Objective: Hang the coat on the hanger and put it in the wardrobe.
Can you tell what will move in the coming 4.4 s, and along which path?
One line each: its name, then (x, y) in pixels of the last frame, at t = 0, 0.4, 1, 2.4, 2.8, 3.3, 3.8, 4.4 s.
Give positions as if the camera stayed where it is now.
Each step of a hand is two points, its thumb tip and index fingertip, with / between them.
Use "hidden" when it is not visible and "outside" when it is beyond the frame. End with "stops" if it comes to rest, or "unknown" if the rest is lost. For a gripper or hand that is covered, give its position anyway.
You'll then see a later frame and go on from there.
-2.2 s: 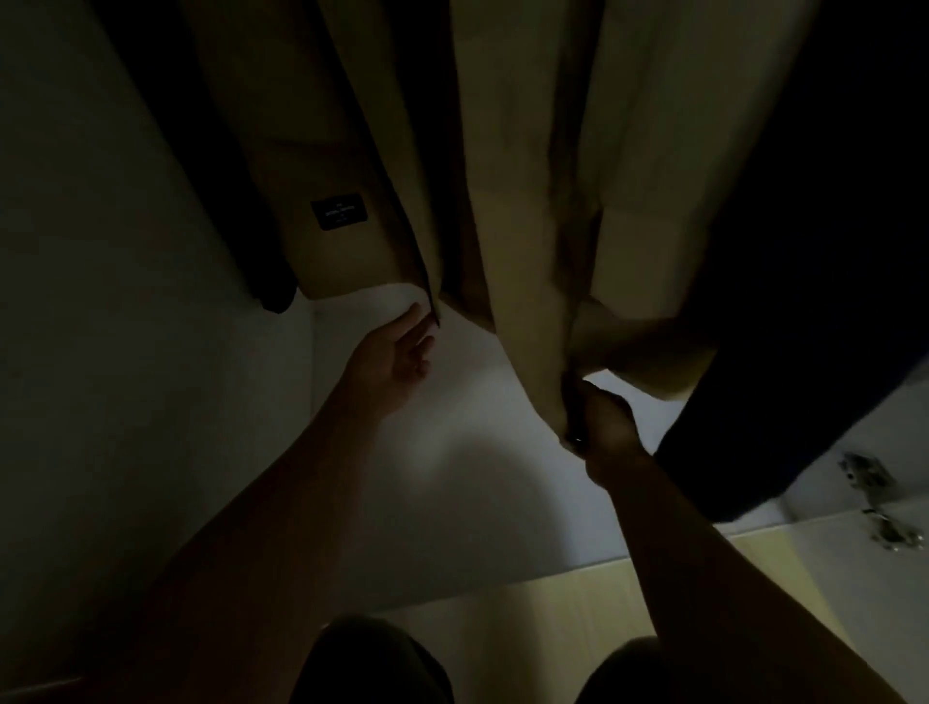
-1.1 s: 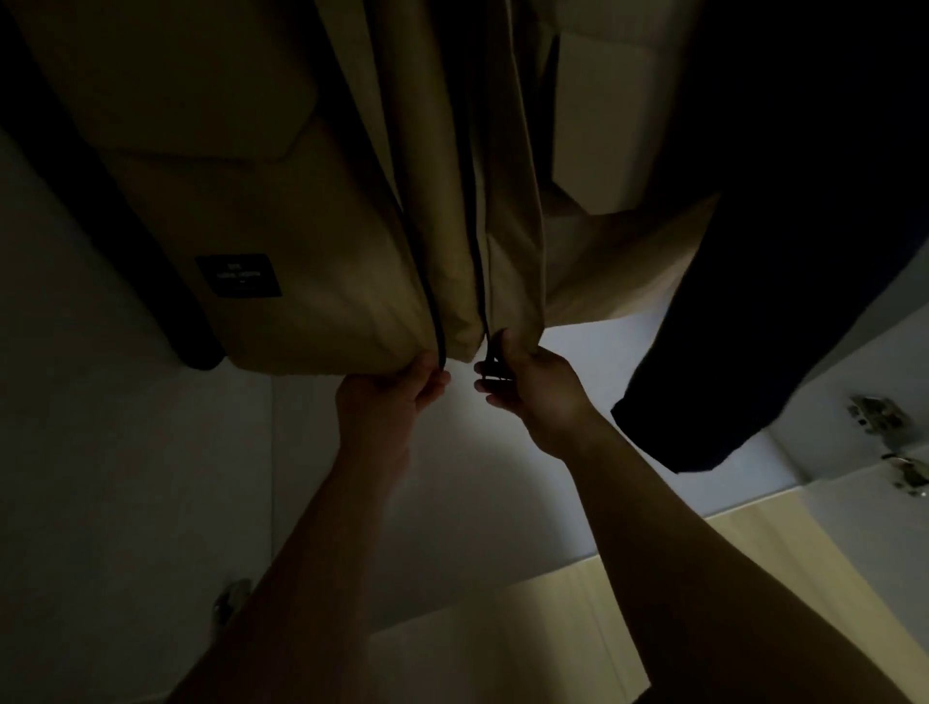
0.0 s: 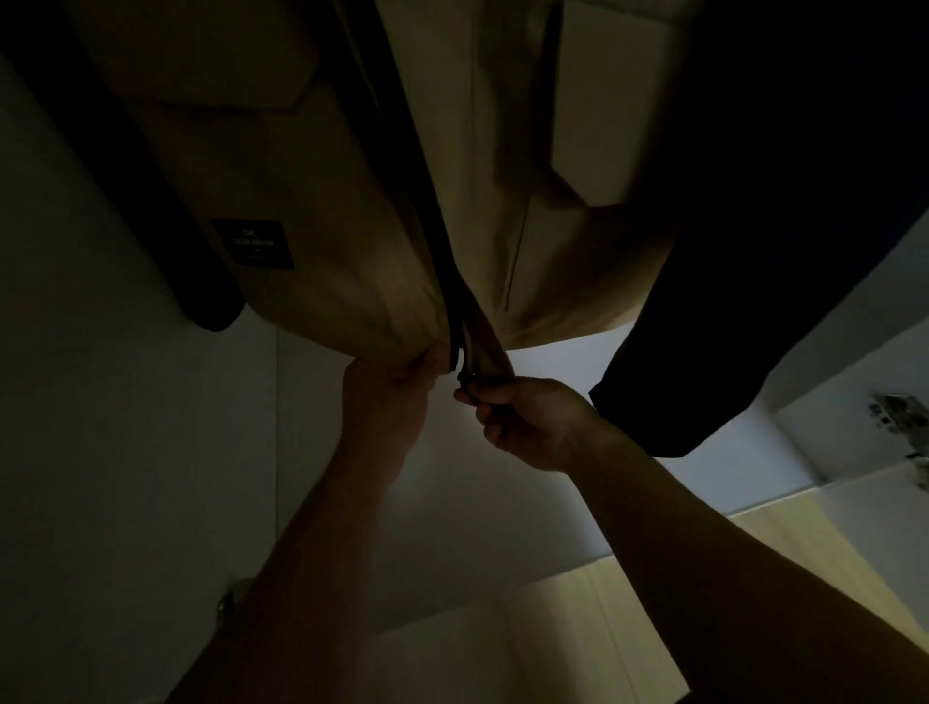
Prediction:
tan and black jacket: (472, 174) (462, 169) (446, 176) (455, 184) (439, 175) (447, 191) (444, 179) (436, 194)
left hand: (445, 347)/(440, 350) (430, 345)/(426, 350) (423, 342)/(419, 345) (426, 352)/(413, 367) (423, 353)/(420, 379) (431, 364)/(423, 375) (431, 355)/(429, 370) (419, 348)/(409, 379)
right hand: (465, 397)/(461, 388) (454, 369)/(447, 365) (442, 373)/(434, 368) (441, 370)/(432, 365) (419, 344)/(422, 381) (493, 351)/(499, 336) (445, 386)/(451, 339) (435, 378)/(439, 366)

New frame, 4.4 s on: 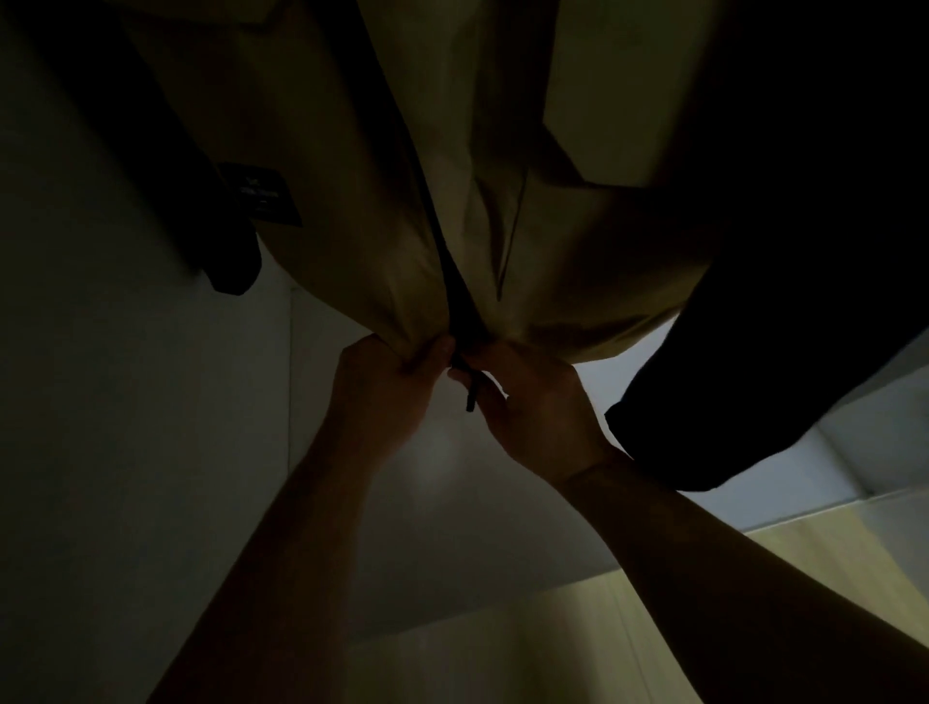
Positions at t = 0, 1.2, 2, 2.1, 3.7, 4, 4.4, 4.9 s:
tan and black jacket: (472, 167) (459, 154) (462, 157) (464, 159) (448, 172) (465, 175) (469, 169) (454, 169)
left hand: (446, 339)/(434, 372) (443, 345)/(425, 364) (424, 336)/(433, 344) (426, 335)/(435, 340) (407, 304)/(391, 322) (427, 335)/(421, 337) (431, 331)/(423, 327) (421, 324)/(406, 346)
right hand: (462, 372)/(467, 359) (462, 348)/(454, 347) (446, 354)/(444, 358) (432, 341)/(434, 352) (405, 351)/(396, 369) (430, 386)/(442, 411) (442, 378)/(455, 405) (424, 381)/(418, 401)

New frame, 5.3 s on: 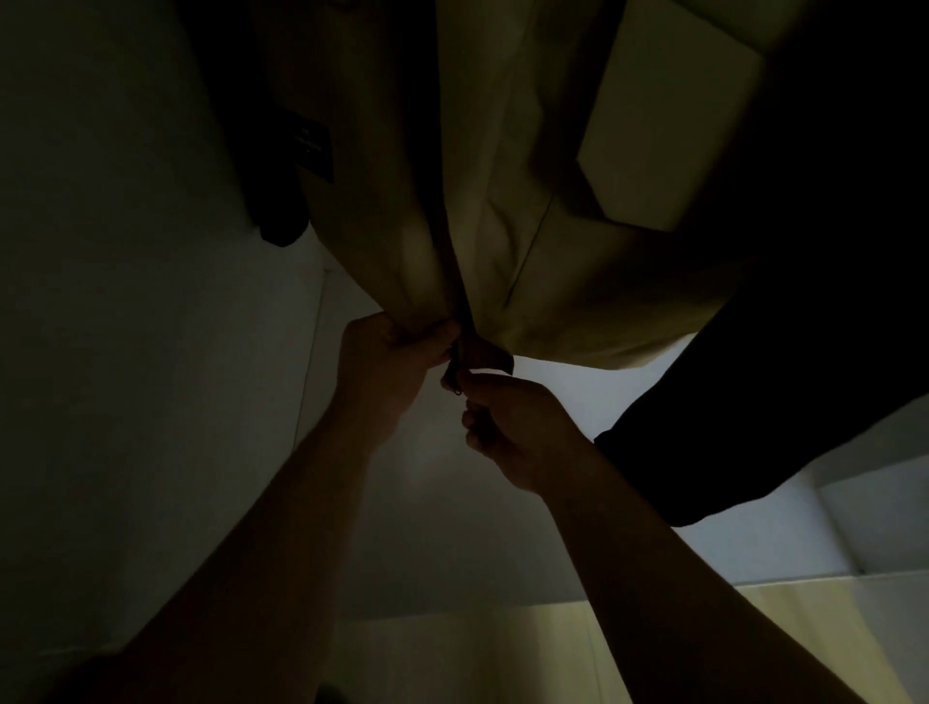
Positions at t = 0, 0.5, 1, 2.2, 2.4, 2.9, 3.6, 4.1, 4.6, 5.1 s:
tan and black jacket: (515, 174) (537, 136) (537, 127) (537, 131) (535, 135) (535, 140) (535, 142) (529, 149) (523, 156) (543, 159)
left hand: (457, 326)/(452, 324) (462, 318)/(460, 325) (476, 322)/(475, 316) (473, 330)/(467, 318) (475, 336)/(465, 323) (467, 323)/(458, 338) (469, 330)/(456, 335) (466, 325)/(452, 331) (455, 327)/(461, 326) (457, 334)/(454, 335)
right hand: (457, 378)/(446, 383) (488, 358)/(478, 354) (483, 359)/(475, 361) (472, 357)/(464, 361) (475, 352)/(464, 351) (474, 352)/(465, 351) (476, 350)/(473, 345) (482, 345)/(472, 357) (481, 341)/(493, 359) (485, 277)/(486, 313)

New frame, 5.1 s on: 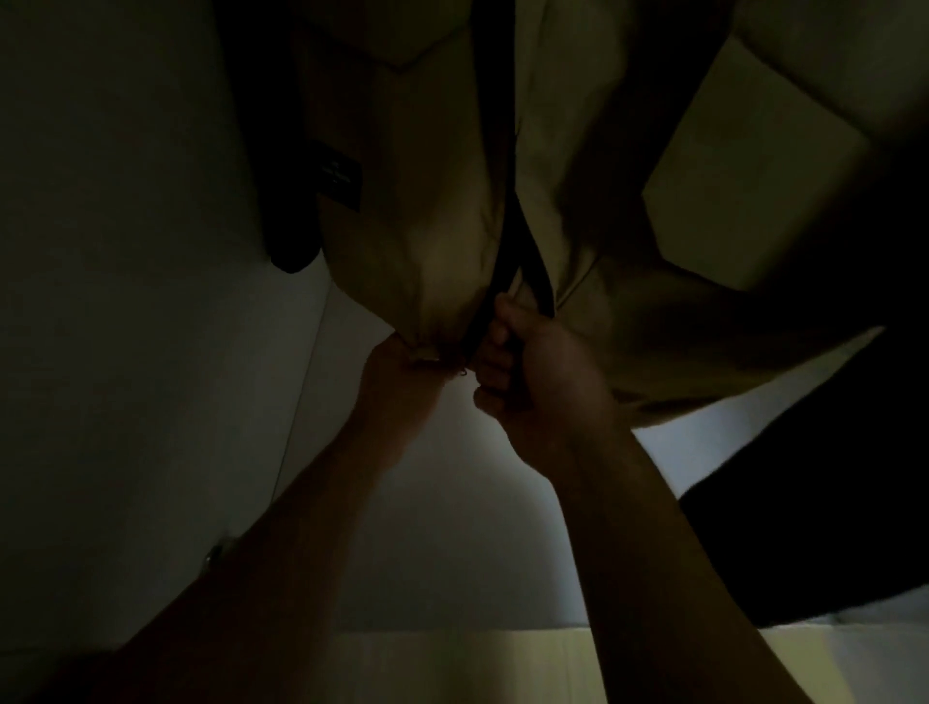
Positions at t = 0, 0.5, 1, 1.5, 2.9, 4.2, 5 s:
tan and black jacket: (559, 196) (625, 83) outside outside hidden hidden hidden
left hand: (459, 353)/(457, 355) (465, 346)/(456, 356) (518, 250)/(500, 222) (492, 231)/(491, 267) outside/(583, 6) outside unknown
right hand: (493, 304)/(492, 339) (579, 158)/(587, 195) (561, 172)/(560, 210) outside unknown

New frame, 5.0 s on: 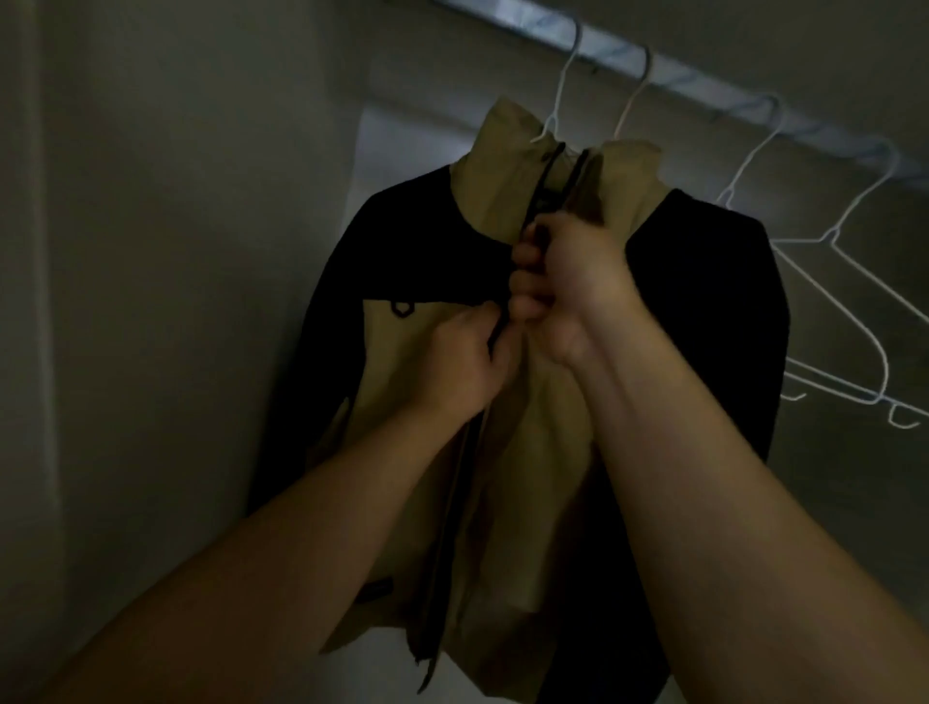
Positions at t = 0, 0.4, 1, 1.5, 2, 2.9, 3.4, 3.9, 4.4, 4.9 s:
tan and black jacket: (523, 406) (523, 387) (513, 341) (527, 312) (518, 329) (531, 389) (524, 395) (524, 391) (510, 372) (481, 367)
white wire hanger: (552, 128) (552, 128) (552, 128) (552, 128) (552, 128) (552, 128) (552, 128) (552, 128) (533, 122) (546, 32)
left hand: (511, 325)/(497, 335) (520, 264)/(501, 292) (501, 140)/(492, 146) (456, 83)/(445, 87) (432, 105)/(449, 114) (355, 185)/(359, 254) (369, 193)/(357, 220) (373, 198)/(355, 219) (462, 114)/(465, 161) (535, 30)/(527, 60)
right hand: (536, 229)/(534, 232) (573, 136)/(569, 149) (568, 158)/(596, 192) (661, 122)/(668, 128) (673, 120)/(670, 118) (685, 197)/(715, 220) (791, 286)/(759, 264) (824, 370)/(764, 354) (650, 220)/(656, 260) (542, 200)/(553, 248)

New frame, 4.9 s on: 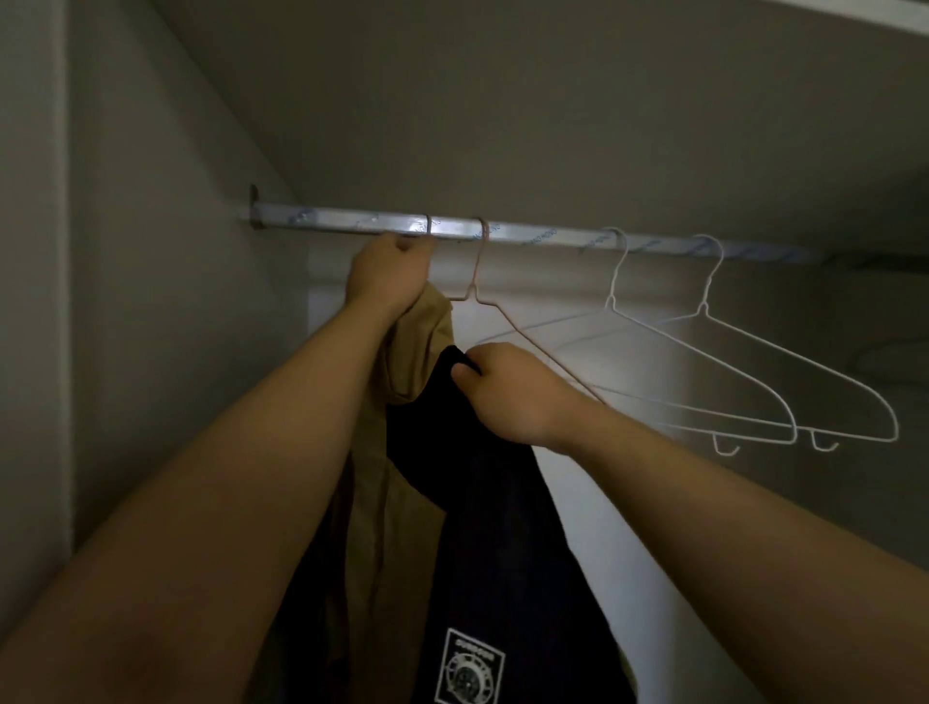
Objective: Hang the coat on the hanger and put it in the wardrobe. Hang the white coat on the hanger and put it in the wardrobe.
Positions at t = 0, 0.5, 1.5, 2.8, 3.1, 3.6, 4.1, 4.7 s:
tan and black jacket: (443, 515) (338, 549) (441, 577) hidden hidden hidden hidden hidden
white wire hanger: (427, 254) (351, 229) (363, 266) hidden hidden hidden hidden hidden
pink wire hanger: (493, 312) (493, 312) (610, 340) hidden hidden hidden hidden hidden
left hand: (424, 239)/(425, 256) (333, 255)/(321, 244) (584, 245)/(560, 248) unknown
right hand: (458, 363)/(477, 397) (322, 373)/(341, 408) (632, 360)/(628, 375) unknown

